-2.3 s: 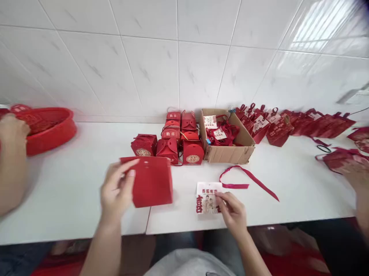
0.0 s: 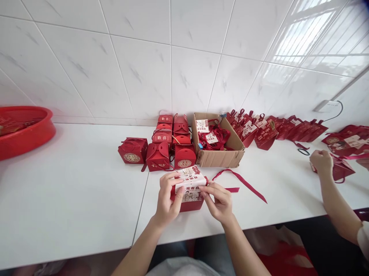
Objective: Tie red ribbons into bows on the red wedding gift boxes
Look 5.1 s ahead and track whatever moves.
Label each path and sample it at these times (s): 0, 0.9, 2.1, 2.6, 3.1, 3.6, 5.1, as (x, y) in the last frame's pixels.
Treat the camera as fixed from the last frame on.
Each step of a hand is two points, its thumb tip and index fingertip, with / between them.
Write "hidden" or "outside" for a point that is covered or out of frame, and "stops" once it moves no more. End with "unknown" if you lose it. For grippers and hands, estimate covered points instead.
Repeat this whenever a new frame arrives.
red tapered gift box: (189, 195) (188, 196) (188, 203) (189, 203) stops
white illustrated wedding card: (191, 190) (189, 193) (191, 197) stops
left hand: (181, 187)/(183, 183) (181, 188)/(182, 183) (186, 193)/(187, 187) (193, 188)/(202, 193) (193, 188)/(195, 194) (192, 185)/(194, 194) (194, 199)/(189, 195)
right hand: (205, 192)/(199, 189) (197, 193)/(192, 195) (197, 189)/(192, 194) (198, 189)/(193, 193) (199, 189)/(196, 192) (201, 187)/(196, 190) (196, 191)/(197, 189)

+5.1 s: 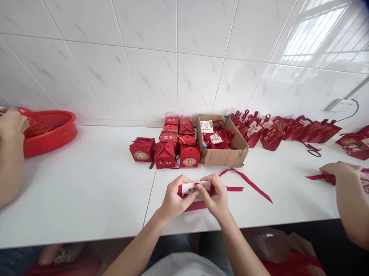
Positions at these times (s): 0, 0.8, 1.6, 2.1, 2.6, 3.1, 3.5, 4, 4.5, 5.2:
red tapered gift box: (195, 196) (196, 198) (193, 199) (194, 199) (194, 198) (195, 197) (193, 159) (187, 149) (187, 148) (187, 152)
white illustrated wedding card: (195, 191) (196, 191) (194, 194) (194, 194) (194, 193) (195, 192) (197, 157) (189, 147) (190, 147) (189, 151)
short red ribbon handle: hidden hidden (178, 181) (180, 183) (181, 179) (182, 183) (185, 154) (179, 144) (182, 140) (185, 143)
left hand: (197, 192)/(192, 188) (194, 188)/(189, 185) (162, 176)/(161, 172) (172, 173)/(172, 175) (167, 172)/(166, 172) (174, 173)/(177, 173) (192, 142)/(192, 142) (182, 139)/(188, 133) (191, 139)/(194, 139) (190, 145)/(193, 139)
right hand: (199, 185)/(200, 183) (198, 184)/(201, 184) (199, 185)/(202, 185) (199, 185)/(203, 185) (200, 184)/(203, 185) (200, 182)/(203, 183) (196, 155)/(201, 153) (189, 145)/(194, 142) (190, 147)/(195, 143) (192, 149)/(200, 140)

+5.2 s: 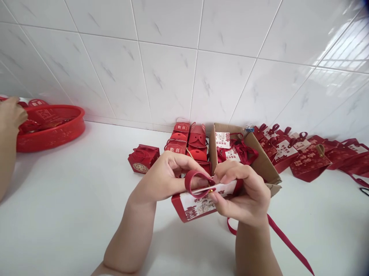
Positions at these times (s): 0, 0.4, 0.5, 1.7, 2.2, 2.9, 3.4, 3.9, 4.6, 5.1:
red tapered gift box: (199, 204) (197, 206) (197, 204) (215, 177) (213, 183) (211, 183) (210, 193) (206, 206) (211, 203) (335, 244)
white illustrated wedding card: (203, 201) (201, 203) (201, 202) (222, 173) (217, 184) (215, 183) (216, 190) (207, 201) (211, 196) (350, 239)
short red ribbon handle: (198, 183) (198, 190) (198, 192) (211, 170) (206, 175) (201, 172) (208, 193) (207, 188) (219, 173) outside
left hand: (206, 187)/(211, 180) (203, 189)/(211, 187) (203, 190)/(212, 189) (220, 174)/(220, 173) (222, 192)/(223, 185) (207, 188)/(217, 180) (208, 183)/(215, 189) (204, 178)/(211, 183) (214, 174)/(217, 167) (180, 153)/(179, 141)
right hand: (208, 195)/(225, 188) (210, 197)/(225, 191) (210, 198)/(225, 192) (218, 175)/(224, 172) (216, 187)/(222, 185) (212, 186)/(221, 184) (207, 191)/(213, 186) (205, 194)/(207, 187) (213, 183)/(217, 179) outside

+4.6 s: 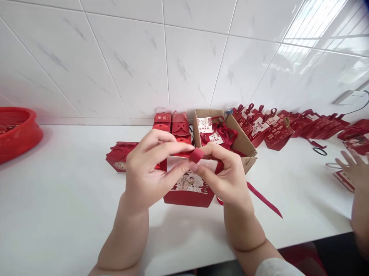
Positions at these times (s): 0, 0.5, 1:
red tapered gift box: (190, 184) (292, 192) (285, 166)
white illustrated wedding card: (190, 178) (301, 186) (289, 160)
short red ribbon handle: (196, 156) (346, 170) (310, 153)
left hand: (191, 158)/(192, 150) (149, 142)/(142, 128) (133, 144)/(123, 134)
right hand: (192, 166)/(194, 162) (322, 173)/(335, 175) (295, 161)/(333, 163)

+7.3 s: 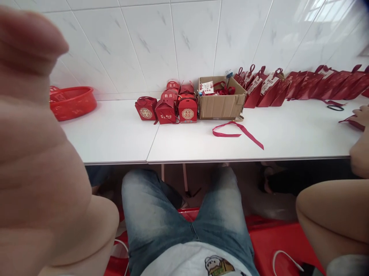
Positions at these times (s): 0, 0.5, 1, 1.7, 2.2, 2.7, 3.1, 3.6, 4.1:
long red ribbon: (240, 127) (240, 127) (240, 127) (232, 125) (222, 105) (224, 90) (204, 108) (204, 110) (206, 107)
red gift box with gold emblem and cord handles: (146, 109) (146, 109) (144, 107) (134, 103) (181, 114) (184, 120) (183, 118) (188, 128) (188, 122)

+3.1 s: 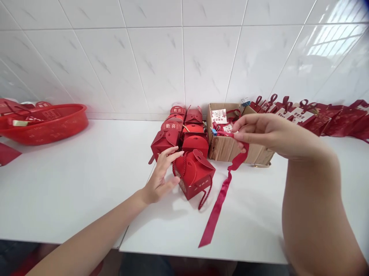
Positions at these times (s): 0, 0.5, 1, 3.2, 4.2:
long red ribbon: (232, 169) (232, 172) (237, 170) hidden (224, 183)
red gift box with gold emblem and cord handles: (194, 174) (199, 182) (202, 182) (203, 181) (201, 185)
left hand: (179, 177)/(183, 156) (175, 161)/(175, 153) (202, 169)/(201, 163) (201, 171)/(197, 165) (189, 170)/(188, 160)
right hand: (235, 136)/(232, 139) (217, 158)/(217, 159) (214, 155)/(212, 156) unknown

